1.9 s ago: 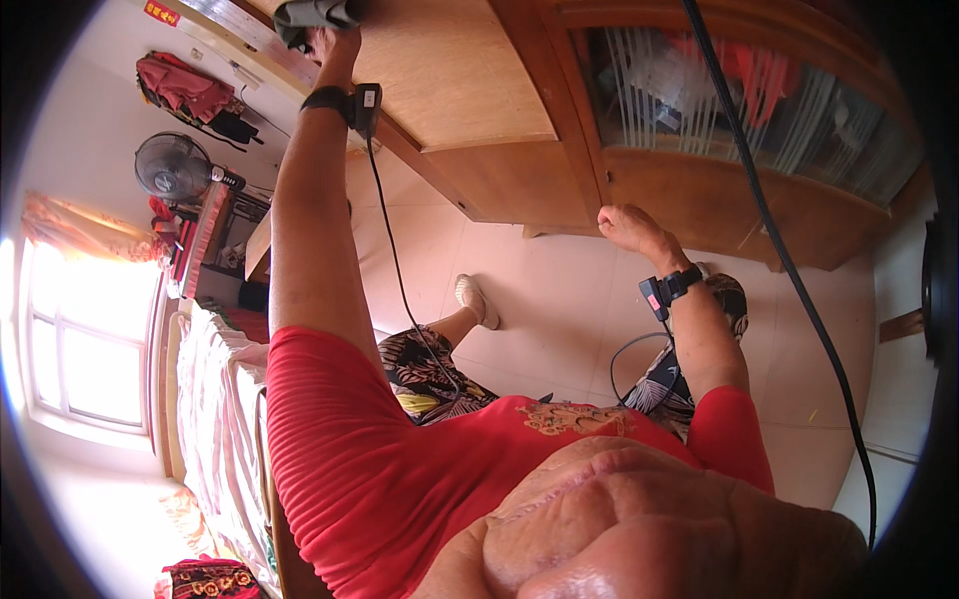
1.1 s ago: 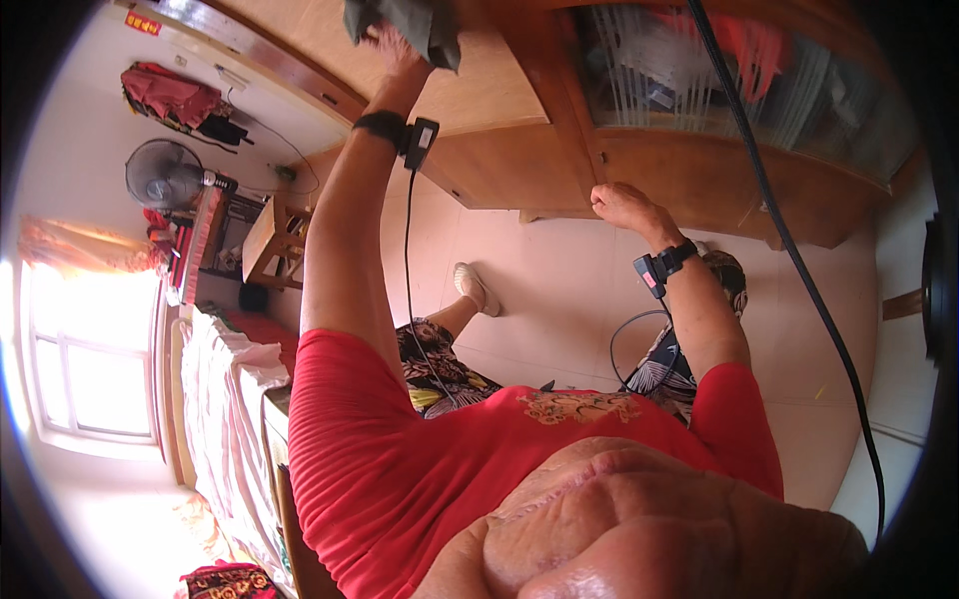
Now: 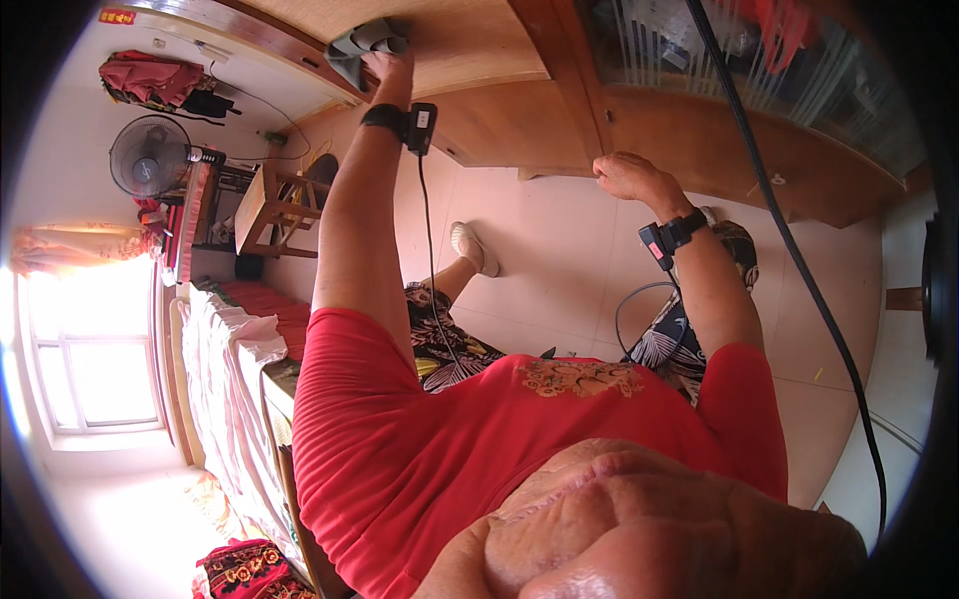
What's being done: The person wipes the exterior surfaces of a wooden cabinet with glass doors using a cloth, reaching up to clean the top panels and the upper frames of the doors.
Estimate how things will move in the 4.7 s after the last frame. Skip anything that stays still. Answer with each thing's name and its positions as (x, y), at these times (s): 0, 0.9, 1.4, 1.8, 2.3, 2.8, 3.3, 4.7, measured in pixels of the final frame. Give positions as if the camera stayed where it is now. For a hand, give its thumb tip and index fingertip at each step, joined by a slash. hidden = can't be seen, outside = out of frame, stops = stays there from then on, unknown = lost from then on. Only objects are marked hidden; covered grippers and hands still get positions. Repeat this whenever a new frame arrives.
gray-green cleaning cloth: (361, 46) (511, 34) (542, 59) (561, 77) (580, 96) (641, 112) outside hidden
left hand: (432, 27)/(409, 25) outside outside (569, 96)/(561, 82) (589, 102)/(599, 92) (513, 93)/(543, 99) (468, 127)/(492, 122) (486, 119)/(502, 120)
right hand: (626, 179)/(626, 179) (622, 179)/(625, 180) (628, 182)/(630, 181) (621, 180)/(624, 178) (610, 129)/(622, 101) (663, 123)/(666, 111) outside unknown

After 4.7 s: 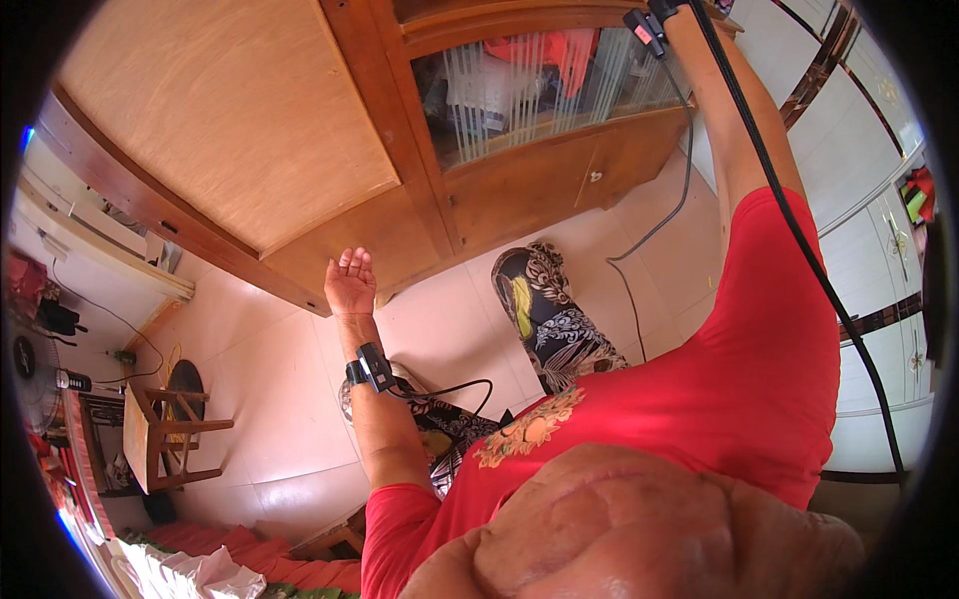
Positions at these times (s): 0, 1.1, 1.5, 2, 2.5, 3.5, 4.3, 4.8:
gray-green cleaning cloth: hidden (408, 33) (450, 10) outside outside outside outside outside
left hand: (331, 259)/(347, 252) (355, 249)/(370, 245) (360, 247)/(376, 244) (361, 240)/(377, 234) (366, 235)/(381, 233) (359, 243)/(376, 240) (365, 233)/(381, 232) (351, 247)/(367, 243)
right hand: outside (423, 26)/outside (469, 15)/outside outside outside outside outside outside

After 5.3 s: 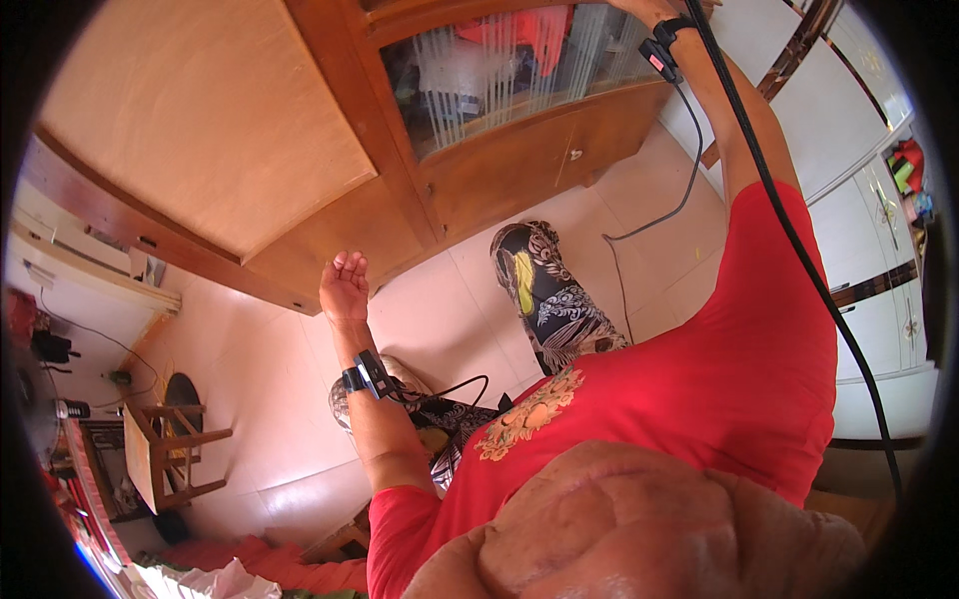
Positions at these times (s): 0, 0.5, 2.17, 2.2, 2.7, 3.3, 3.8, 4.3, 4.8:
gray-green cleaning cloth: hidden hidden hidden hidden hidden hidden (337, 54) (354, 91) (307, 12)
left hand: (330, 260)/(342, 257) (332, 250)/(347, 245) (358, 232)/(371, 232) (357, 232)/(371, 231) (370, 218)/(384, 216) (358, 230)/(372, 227) (340, 236)/(355, 231) (334, 243)/(348, 238) (336, 245)/(349, 241)
right hand: outside outside outside outside outside (403, 16)/outside (348, 6)/(344, 4) (369, 87)/(366, 88) outside

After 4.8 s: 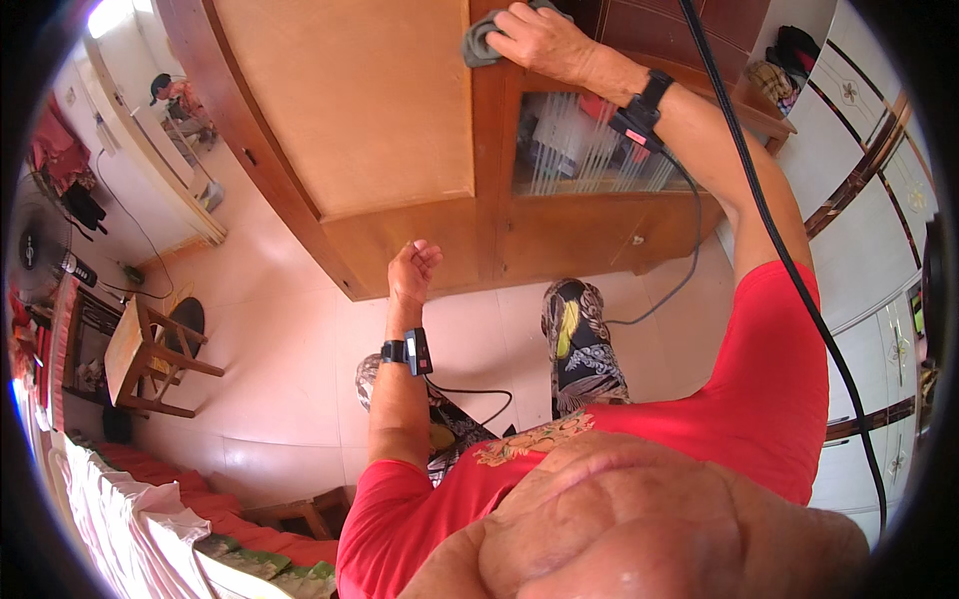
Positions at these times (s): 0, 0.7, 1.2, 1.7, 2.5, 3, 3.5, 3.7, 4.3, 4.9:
gray-green cleaning cloth: (489, 37) outside outside outside outside hidden hidden hidden (321, 66) (449, 132)
left hand: (411, 242)/(424, 243) (401, 236)/(415, 238) (406, 236)/(420, 237) (400, 238)/(413, 238) (402, 231)/(416, 231) (397, 232)/(411, 230) (395, 233)/(409, 230) (389, 234)/(404, 232) (386, 234)/(402, 232) (398, 239)/(413, 239)
right hand: (517, 35)/(520, 36) outside outside outside outside outside outside outside (325, 53)/(311, 54) (463, 158)/(453, 155)

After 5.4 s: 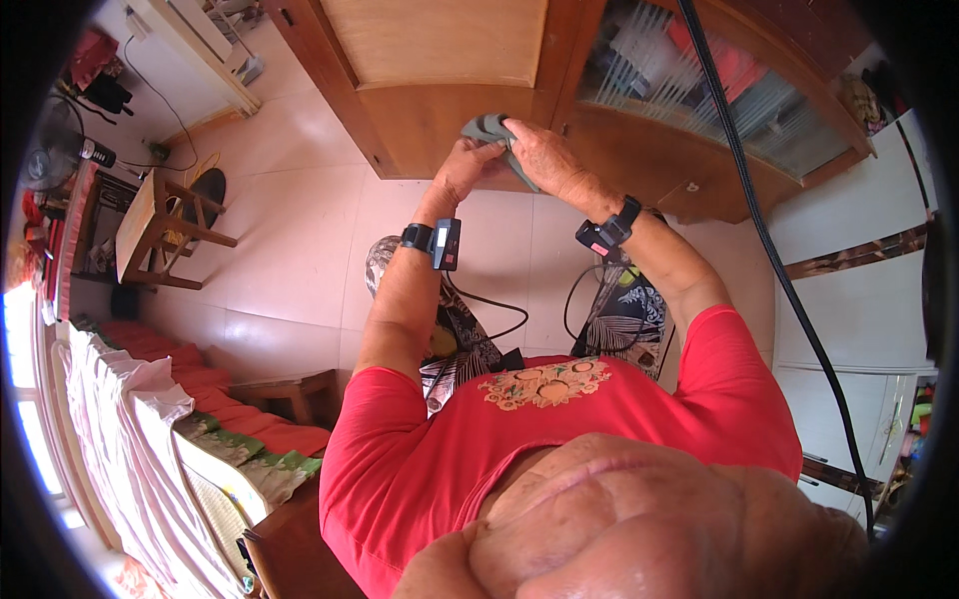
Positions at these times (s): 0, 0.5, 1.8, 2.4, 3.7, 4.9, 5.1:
gray-green cleaning cloth: (493, 136) (455, 129) (262, 91) (482, 75) (509, 77) (321, 81) (357, 87)
left hand: (502, 142)/(509, 144) (432, 128)/(443, 119) (286, 81)/(273, 87) (478, 71)/(457, 68) (510, 84)/(491, 54) (311, 83)/(312, 87) (318, 80)/(329, 84)
right hand: (516, 138)/(508, 121) (543, 174)/(540, 168) (529, 180)/(526, 179) (548, 182)/(549, 183) (551, 184)/(549, 186) (568, 182)/(563, 183) (570, 183)/(565, 184)

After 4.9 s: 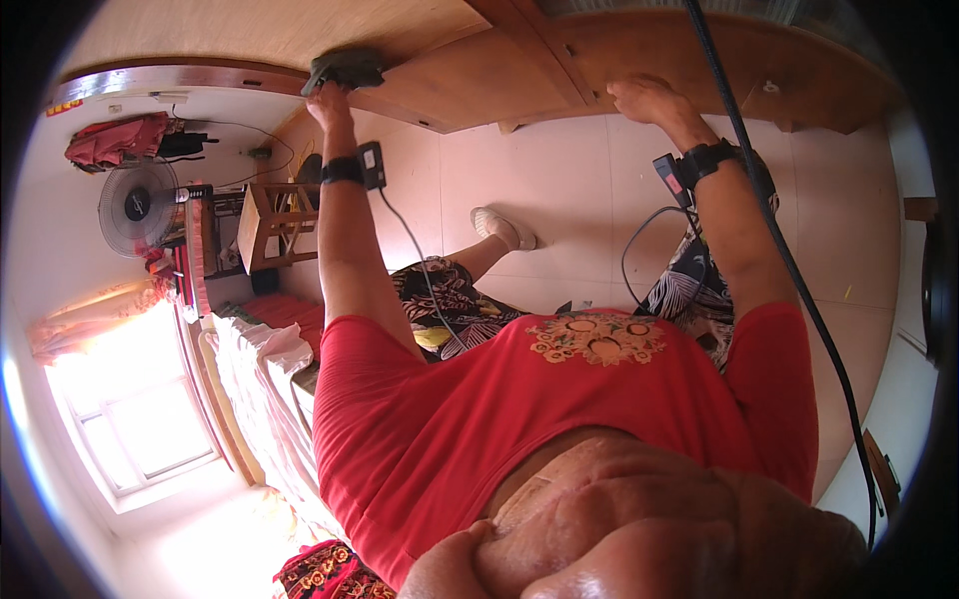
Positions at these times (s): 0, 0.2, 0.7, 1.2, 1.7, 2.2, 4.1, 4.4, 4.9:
gray-green cleaning cloth: (346, 69) (372, 65) (339, 70) (275, 0) (440, 3) hidden (576, 73) (578, 69) (586, 83)
left hand: (337, 75)/(341, 77) (332, 77)/(343, 75) (294, 75)/(307, 59) outside outside/(436, 4) outside (566, 64)/(571, 54) (527, 39)/(536, 17) (557, 199)/(630, 70)
right hand: (634, 95)/(631, 97) (637, 97)/(632, 98) (627, 99)/(623, 101) (623, 91)/(629, 101) (626, 98)/(627, 103) (627, 99)/(623, 102) (582, 76)/(570, 43) (587, 56)/(583, 49) (598, 72)/(584, 64)

